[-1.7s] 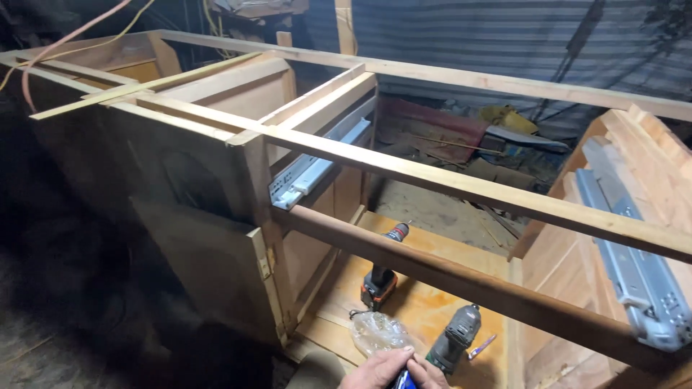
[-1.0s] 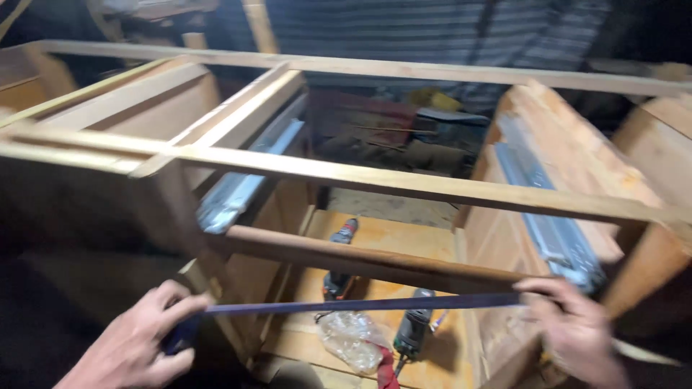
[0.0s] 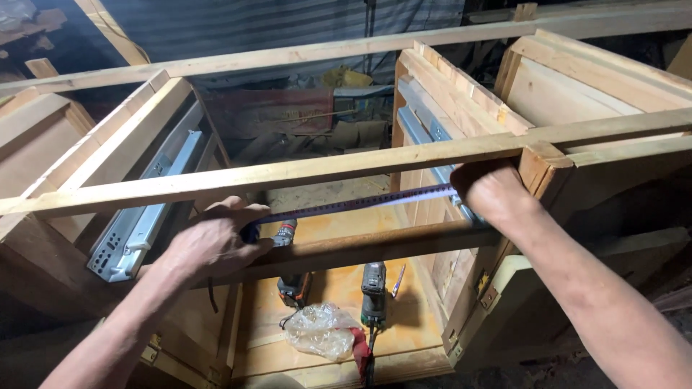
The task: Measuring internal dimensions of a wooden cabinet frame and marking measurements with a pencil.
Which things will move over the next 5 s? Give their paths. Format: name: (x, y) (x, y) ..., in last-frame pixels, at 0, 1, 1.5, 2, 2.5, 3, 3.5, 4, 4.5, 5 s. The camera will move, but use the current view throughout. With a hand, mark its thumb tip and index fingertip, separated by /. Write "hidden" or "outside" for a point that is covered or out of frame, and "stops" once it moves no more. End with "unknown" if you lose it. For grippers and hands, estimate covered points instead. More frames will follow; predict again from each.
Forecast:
blue and black tape measure: (249, 232) (133, 279) outside outside (95, 137) (115, 158) (132, 176) (170, 180) (307, 216) (282, 171)
left hand: (268, 246)/(269, 217) (146, 284)/(138, 259) outside outside (106, 135)/(122, 136) unknown
right hand: (468, 179)/(469, 191) (321, 212)/(342, 223) (343, 217)/(339, 219) unknown

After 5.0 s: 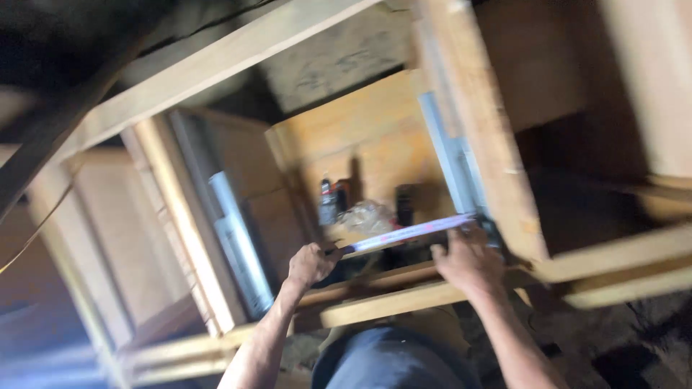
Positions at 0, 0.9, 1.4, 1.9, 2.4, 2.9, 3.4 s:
blue and black tape measure: (327, 260) (106, 379) (163, 351) (163, 356) (180, 342) stops
left hand: (339, 257)/(326, 262) (126, 360)/(125, 364) (166, 339)/(167, 362) (188, 337)/(180, 326) (187, 353)/(186, 323) stops
right hand: (432, 247)/(447, 235) (454, 234)/(463, 220) (470, 224)/(475, 215) (480, 218)/(483, 210) (478, 218)/(481, 209) (476, 220)/(480, 208) (476, 226)/(475, 215)

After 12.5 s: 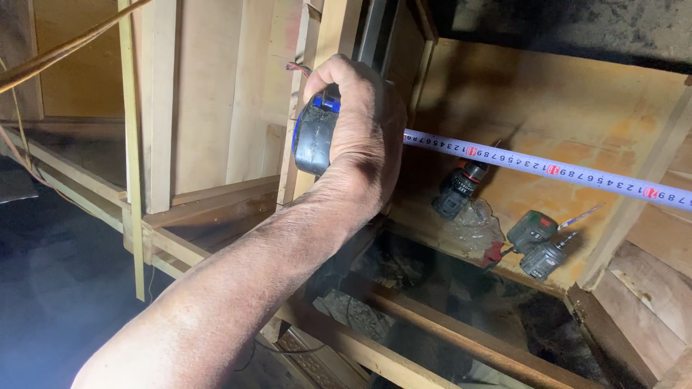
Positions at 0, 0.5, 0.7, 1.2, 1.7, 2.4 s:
blue and black tape measure: (317, 135) (321, 136) (316, 138) (291, 166) (354, 245) outside
left hand: (330, 134)/(334, 118) (332, 137)/(341, 120) (327, 138)/(332, 117) (276, 140)/(274, 149) (335, 188)/(333, 190) outside

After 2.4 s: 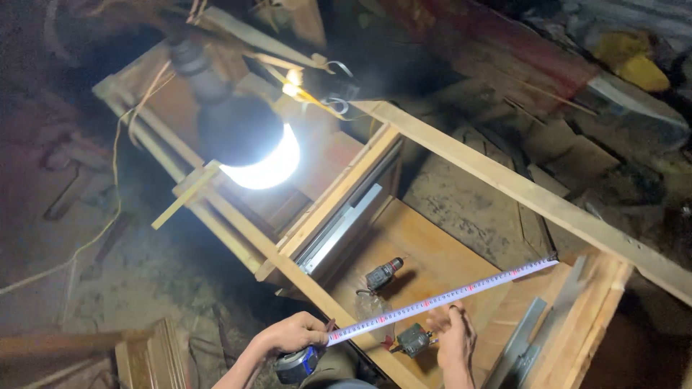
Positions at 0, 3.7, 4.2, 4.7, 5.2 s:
blue and black tape measure: (297, 364) hidden hidden (200, 358) (168, 373)
metal drawer slide rail: (521, 348) (512, 358) (504, 362) outside outside
right hand: (452, 309)/(455, 311) outside outside outside (303, 328)/(302, 329)

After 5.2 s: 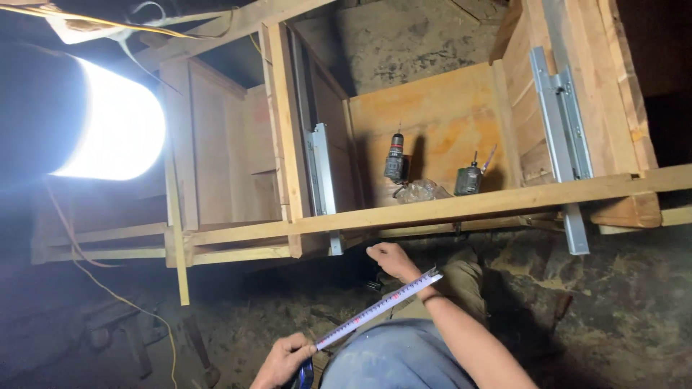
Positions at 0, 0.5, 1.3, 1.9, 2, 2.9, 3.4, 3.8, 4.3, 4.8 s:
blue and black tape measure: (303, 374) (286, 384) (381, 286) (331, 291) (313, 294) (316, 266) stops
left hand: (317, 348)/(303, 357) (297, 372)/(291, 382) (408, 265)/(399, 273) (352, 268)/(344, 277) (330, 270)/(325, 277) (315, 263)/(315, 266) (319, 260)/(320, 267) stops
right hand: (367, 249)/(369, 251) (340, 255)/(342, 262) (496, 251)/(483, 245) (514, 233)/(500, 230) (516, 231)/(503, 228) (536, 252)/(529, 250) (554, 270)/(556, 267) (548, 275)/(553, 273) (545, 275)/(550, 275) (538, 279)/(544, 280)

